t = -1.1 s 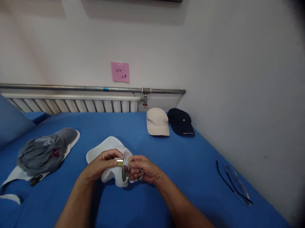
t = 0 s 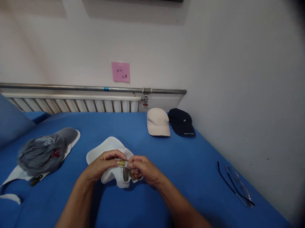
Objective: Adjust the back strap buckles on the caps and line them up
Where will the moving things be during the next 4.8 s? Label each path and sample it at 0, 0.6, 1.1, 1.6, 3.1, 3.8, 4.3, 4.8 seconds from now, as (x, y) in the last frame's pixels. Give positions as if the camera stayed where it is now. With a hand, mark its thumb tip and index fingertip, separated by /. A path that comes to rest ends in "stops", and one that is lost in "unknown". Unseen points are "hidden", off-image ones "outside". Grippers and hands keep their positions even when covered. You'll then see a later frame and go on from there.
left hand: (123, 163)/(124, 160) (123, 157)/(122, 155) (121, 162)/(122, 157) (120, 159)/(123, 158) (126, 159)/(126, 155) (128, 158)/(127, 153) (129, 159)/(128, 156) (127, 158)/(126, 154)
right hand: (128, 165)/(131, 167) (128, 158)/(130, 163) (127, 160)/(129, 165) (127, 162)/(128, 166) (128, 159)/(129, 163) (130, 156)/(131, 161) (130, 157)/(132, 161) (130, 159)/(131, 163)

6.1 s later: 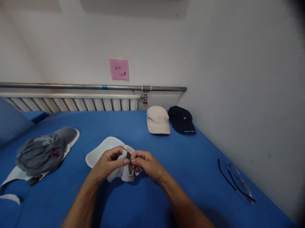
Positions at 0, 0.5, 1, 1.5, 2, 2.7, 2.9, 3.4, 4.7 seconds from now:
white baseball cap with brass buckle: (114, 159) (115, 159) (114, 159) (114, 159) (114, 160) (116, 162) (116, 163) (120, 164) (118, 170)
left hand: (129, 160)/(127, 158) (124, 152)/(121, 156) (127, 156)/(125, 161) (125, 156)/(124, 161) (124, 155)/(122, 161) (104, 147)/(111, 146) (103, 144)/(108, 144) (115, 151)/(117, 149) (124, 155)/(128, 166)
right hand: (130, 159)/(132, 163) (134, 155)/(134, 154) (125, 161)/(123, 155) (127, 161)/(125, 156) (128, 163)/(128, 162) (131, 172)/(131, 170) (135, 158)/(135, 163) (145, 147)/(144, 151) (132, 160)/(134, 166)

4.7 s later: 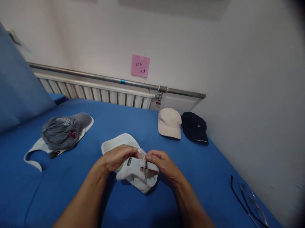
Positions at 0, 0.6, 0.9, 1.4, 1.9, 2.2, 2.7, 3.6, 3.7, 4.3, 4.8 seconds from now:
left hand: (139, 149)/(142, 161) (134, 160)/(139, 159) (138, 162)/(138, 162) (140, 159)/(137, 160) (141, 161)/(138, 163) (140, 159)/(136, 159) (142, 161)/(137, 161) (146, 161)/(141, 160) (146, 159)/(141, 160) (145, 156)/(142, 159) (134, 149)/(130, 152)
right hand: (146, 157)/(146, 163) (148, 162)/(148, 163) (146, 163)/(143, 165) (146, 164)/(144, 165) (146, 164)/(145, 167) (147, 158)/(144, 156) (141, 163)/(144, 168) (144, 159)/(148, 165) (145, 158)/(148, 165) (146, 156)/(148, 164) (156, 155)/(153, 154)

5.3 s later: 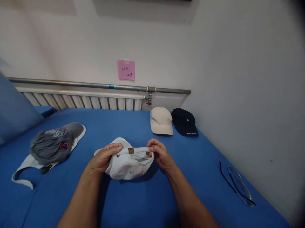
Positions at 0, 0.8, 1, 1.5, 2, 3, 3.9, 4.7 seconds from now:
left hand: (123, 148)/(120, 153) (126, 164)/(131, 157) (128, 166)/(132, 159) (130, 163)/(132, 162) (134, 150)/(136, 158) (133, 158)/(132, 150) (135, 160)/(135, 158) (136, 161)/(132, 159)
right hand: (150, 148)/(148, 146) (148, 146)/(146, 148) (139, 157)/(136, 154) (137, 161)/(136, 162) (139, 159)/(140, 159) (140, 163)/(141, 164) (140, 160)/(142, 163) (140, 161)/(142, 163)

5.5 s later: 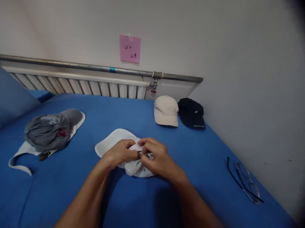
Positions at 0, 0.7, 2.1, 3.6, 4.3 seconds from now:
left hand: (139, 155)/(137, 152) (137, 151)/(137, 150) (138, 152)/(137, 148) (136, 148)/(138, 140) (137, 148)/(138, 142)
right hand: (144, 154)/(145, 157) (142, 151)/(139, 155) (146, 141)/(147, 140) (152, 137)/(150, 137) (154, 140)/(155, 138)

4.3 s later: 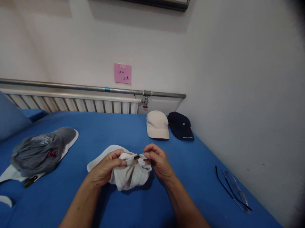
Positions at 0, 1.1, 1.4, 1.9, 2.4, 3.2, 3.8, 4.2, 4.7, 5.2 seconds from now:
white baseball cap with brass buckle: (123, 168) (123, 168) (122, 168) (124, 169) (122, 166) (122, 187) (122, 207) (117, 218) (121, 219) (124, 222)
left hand: (128, 163)/(130, 157) (127, 164)/(126, 162) (127, 167)/(130, 161) (127, 160)/(128, 153) (128, 160)/(129, 153) (125, 182)/(126, 175) (146, 204)/(141, 194) (148, 197)/(145, 206) (152, 209)/(155, 219) (154, 225)/(162, 218)
right hand: (145, 154)/(145, 152) (143, 153)/(144, 152) (140, 155)/(141, 155) (151, 148)/(149, 151) (139, 167)/(142, 166) (144, 186)/(146, 187) (148, 183)/(157, 189) (152, 182)/(154, 183) (160, 193)/(162, 185) (165, 198)/(166, 195)

